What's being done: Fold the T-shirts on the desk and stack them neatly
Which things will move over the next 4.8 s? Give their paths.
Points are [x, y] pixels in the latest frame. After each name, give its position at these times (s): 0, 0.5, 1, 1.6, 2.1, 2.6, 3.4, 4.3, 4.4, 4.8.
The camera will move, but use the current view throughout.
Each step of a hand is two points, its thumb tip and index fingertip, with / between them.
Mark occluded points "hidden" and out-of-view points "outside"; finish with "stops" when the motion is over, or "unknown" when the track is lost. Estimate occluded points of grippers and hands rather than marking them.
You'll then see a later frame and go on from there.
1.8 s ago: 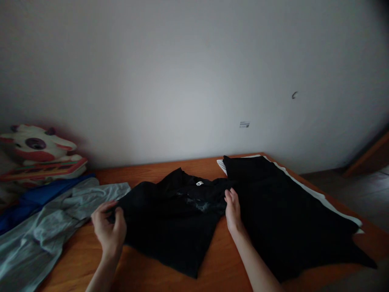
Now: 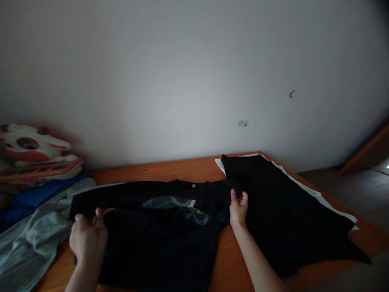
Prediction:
black T-shirt with gray marbled panel: [164, 227] [168, 231] [167, 231] [168, 228] [169, 229] [172, 227] [175, 230] [173, 227] [172, 228] [174, 231]
left hand: [113, 208]/[108, 205] [140, 207]/[135, 201] [148, 212]/[147, 210] [148, 214]/[136, 202] unknown
right hand: [233, 190]/[235, 188] [215, 195]/[223, 187] [205, 202]/[206, 194] [212, 192]/[213, 185] [214, 191]/[217, 180] [206, 190]/[217, 179] [198, 240]/[199, 236] [213, 219]/[212, 220] [214, 217]/[214, 218] [219, 238]/[217, 232]

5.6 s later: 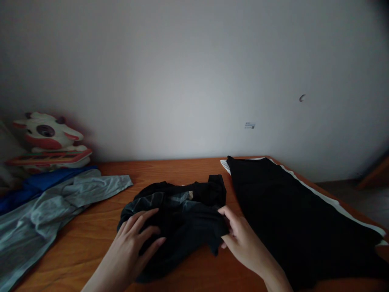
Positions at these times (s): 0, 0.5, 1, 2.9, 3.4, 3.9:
black T-shirt with gray marbled panel: [174, 222] [168, 209] [169, 228] [167, 253] [168, 255] [172, 259]
left hand: [160, 240]/[158, 232] [110, 219]/[104, 205] [134, 232]/[125, 238] unknown
right hand: [219, 229]/[213, 221] [235, 205]/[237, 201] [228, 235]/[225, 227] [217, 218]/[220, 208] [215, 222]/[223, 226] [226, 214]/[224, 211]

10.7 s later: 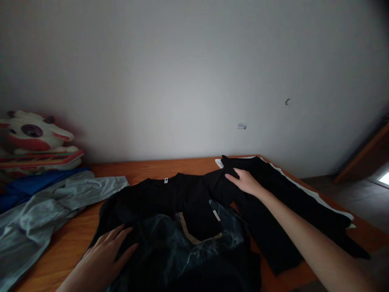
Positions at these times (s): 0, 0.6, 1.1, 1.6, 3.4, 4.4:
black T-shirt with gray marbled panel: [173, 234] [174, 233] [167, 236] [175, 237] [167, 234] [171, 223]
left hand: [132, 243]/[132, 229] [126, 237]/[123, 226] [117, 232]/[116, 228] [142, 230]/[142, 225] [106, 219]/[88, 211] [141, 198]/[132, 189]
right hand: [224, 178]/[224, 180] [201, 192]/[200, 189] [185, 214]/[184, 204] [186, 213]/[184, 204] [186, 211]/[195, 197] [197, 188]/[202, 178]

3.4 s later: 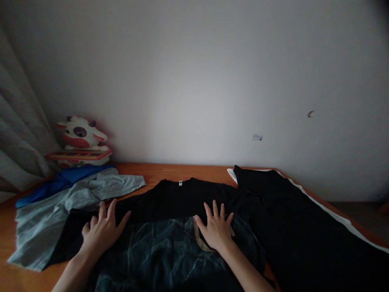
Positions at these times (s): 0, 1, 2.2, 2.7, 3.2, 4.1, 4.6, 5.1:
black T-shirt with gray marbled panel: [177, 235] [181, 225] [184, 211] [186, 207] [186, 206] [186, 205] [188, 201] [188, 205]
left hand: [127, 211]/[113, 202] [156, 197]/[148, 188] [162, 181]/[157, 174] [166, 252]/[168, 240] [154, 249]/[155, 256] unknown
right hand: [196, 216]/[205, 203] [208, 195]/[213, 185] [206, 181]/[211, 174] [210, 179]/[212, 180] [218, 233]/[222, 240] [236, 263]/[222, 250] [232, 222]/[228, 225] [231, 262]/[223, 250]

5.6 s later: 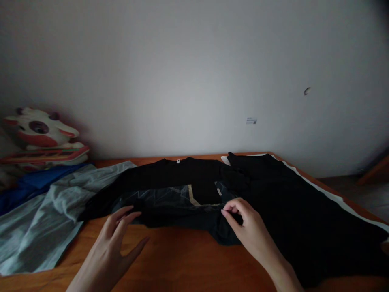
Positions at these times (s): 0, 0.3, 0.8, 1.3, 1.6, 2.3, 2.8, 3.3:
left hand: [145, 236]/[139, 217] [143, 237]/[144, 236] [141, 236]/[151, 223] [141, 235]/[149, 223] [141, 230]/[147, 211] [147, 241]/[154, 233] [177, 265]/[188, 256] [169, 246]/[173, 233]
right hand: [225, 211]/[225, 215] [214, 233]/[215, 232] [215, 244]/[207, 231] [219, 219]/[216, 220] [226, 211]/[225, 211] [213, 238]/[208, 216] [208, 241]/[200, 239] [207, 263]/[205, 256]

